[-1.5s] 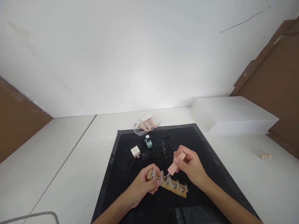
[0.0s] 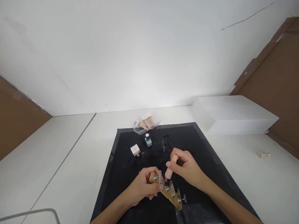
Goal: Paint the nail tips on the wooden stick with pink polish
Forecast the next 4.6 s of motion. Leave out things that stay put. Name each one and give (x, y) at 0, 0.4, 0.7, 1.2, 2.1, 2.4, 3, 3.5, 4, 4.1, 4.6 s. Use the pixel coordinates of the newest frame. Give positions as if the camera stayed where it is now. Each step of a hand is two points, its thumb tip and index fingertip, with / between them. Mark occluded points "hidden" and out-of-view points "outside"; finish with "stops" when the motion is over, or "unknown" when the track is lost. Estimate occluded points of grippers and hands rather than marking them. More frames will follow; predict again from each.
pink nail polish brush cap: (171, 167) (175, 163) (171, 165) (172, 165) (173, 161) (172, 157) (169, 162) (169, 162) (172, 157) (171, 160) (172, 157)
left hand: (165, 187)/(161, 183) (165, 188)/(160, 184) (166, 187)/(160, 183) (165, 186)/(159, 182) (160, 183)/(157, 180) (156, 179)/(154, 177) (157, 176)/(156, 173) stops
right hand: (165, 161)/(176, 169) (169, 156)/(179, 165) (165, 160)/(176, 168) (166, 157)/(176, 165) (171, 154)/(175, 160) (171, 151)/(175, 158) (167, 157)/(171, 162) (168, 156)/(171, 161) (170, 151)/(176, 159) (169, 154)/(173, 161) (170, 150)/(177, 159)

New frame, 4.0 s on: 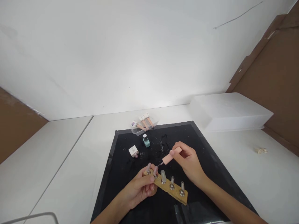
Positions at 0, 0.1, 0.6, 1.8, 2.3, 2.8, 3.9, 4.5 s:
wooden stick with nail tips: (166, 185) (166, 185) (166, 186) (169, 194) stops
pink nail polish brush cap: (171, 156) (170, 159) (171, 156) (165, 163) (168, 160) (167, 160) (165, 166) (168, 157)
left hand: (156, 178)/(154, 174) (156, 177)/(154, 173) (156, 178)/(154, 174) (159, 183)/(158, 181) (159, 184)/(157, 182) (159, 184)/(157, 181) (159, 184)/(158, 181) (163, 188)/(159, 183)
right hand: (169, 149)/(175, 157) (168, 153)/(172, 160) (169, 149)/(176, 157) (166, 163)/(165, 162) (169, 159)/(169, 159) (168, 158)/(167, 159) (167, 170)/(164, 170) (170, 155)/(166, 150)

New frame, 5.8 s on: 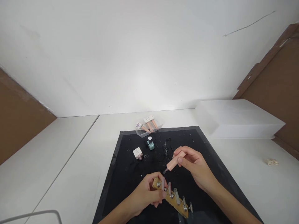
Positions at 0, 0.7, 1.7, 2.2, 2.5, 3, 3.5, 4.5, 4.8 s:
wooden stick with nail tips: (171, 197) (173, 205) (171, 210) stops
pink nail polish brush cap: (175, 161) (174, 173) (175, 176) (174, 176) (177, 177) (174, 173) (176, 171) (175, 168) (175, 168)
left hand: (170, 196)/(165, 189) (172, 204)/(168, 196) (174, 213)/(168, 202) (175, 213)/(169, 202) (174, 212)/(169, 201) stops
right hand: (176, 157)/(174, 157) (173, 167)/(172, 165) (173, 168)/(173, 168) (172, 169)/(172, 168) (174, 169)/(173, 169) (172, 167)/(173, 167) (174, 165)/(174, 165) (173, 161)/(174, 164) (173, 161)/(174, 164)

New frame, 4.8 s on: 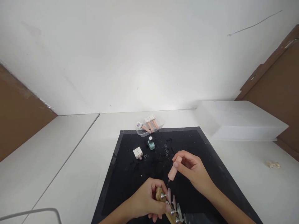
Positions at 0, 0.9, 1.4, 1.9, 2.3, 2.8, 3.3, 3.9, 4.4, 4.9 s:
wooden stick with nail tips: (169, 209) (167, 207) (166, 206) (165, 204) (165, 204) (171, 202) (170, 180) (165, 177) (165, 180) (163, 180)
pink nail polish brush cap: (175, 169) (175, 173) (174, 175) (173, 172) (173, 170) (176, 162) (179, 158) (176, 162) (176, 164) (174, 165)
left hand: (173, 211)/(167, 201) (170, 205)/(165, 199) (165, 198)/(166, 198) (161, 194)/(163, 195) (161, 191)/(162, 191) (164, 190)/(163, 189) (165, 180)/(165, 170) (157, 174)/(160, 170) (156, 174)/(159, 170) (153, 172)/(156, 169)
right hand: (173, 162)/(174, 164) (175, 167)/(174, 168) (176, 170)/(174, 168) (175, 170)/(173, 168) (173, 167)/(173, 167) (177, 158)/(176, 159) (183, 150)/(178, 152) (179, 154)/(175, 157) (179, 157)/(176, 162) (179, 161)/(173, 162)

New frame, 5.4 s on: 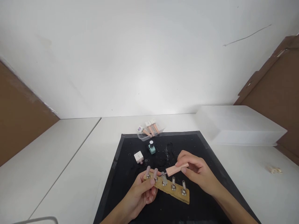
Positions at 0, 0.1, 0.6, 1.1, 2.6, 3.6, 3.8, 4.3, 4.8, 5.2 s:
wooden stick with nail tips: (166, 186) (166, 187) (167, 187) (167, 188) (167, 191) (170, 193) stops
pink nail polish brush cap: (177, 169) (176, 169) (176, 170) (175, 170) (175, 171) (174, 175) (175, 176) (176, 174) (175, 176) (178, 173)
left hand: (155, 178)/(158, 175) (155, 178)/(158, 175) (155, 178)/(157, 176) (155, 178)/(159, 176) (156, 179)/(159, 177) (159, 182)/(162, 180) stops
right hand: (181, 167)/(176, 169) (181, 168)/(176, 169) (182, 169)/(177, 172) (181, 170)/(177, 172) (182, 170)/(182, 177) (179, 168)/(174, 172) (177, 168)/(174, 175) (179, 165)/(175, 172) (179, 167)/(175, 172) (181, 162)/(178, 166)

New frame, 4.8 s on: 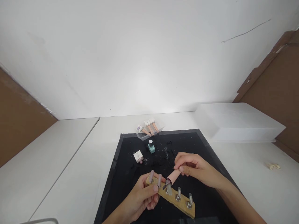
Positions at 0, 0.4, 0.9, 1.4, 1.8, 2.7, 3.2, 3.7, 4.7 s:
wooden stick with nail tips: (171, 194) (170, 194) (169, 184) (168, 181) (168, 182) (170, 185) (169, 185) (168, 184) (167, 185)
pink nail polish brush cap: (174, 176) (178, 173) (184, 156) (184, 164) (182, 168) (181, 168) (184, 164) hidden hidden
left hand: (160, 184)/(162, 183) (158, 183)/(163, 181) (161, 180)/(162, 175) (160, 178)/(162, 173) (161, 177)/(163, 174) (162, 179)/(164, 176) (162, 178)/(164, 176) (164, 180)/(164, 177) (163, 181)/(165, 179)
right hand: (179, 167)/(175, 172) (181, 161)/(178, 166) (188, 155)/(188, 152) (188, 161)/(185, 158) (185, 166)/(180, 165) (181, 163)/(178, 166) (187, 159)/(183, 159) (185, 176)/(175, 171) (176, 192)/(171, 185)

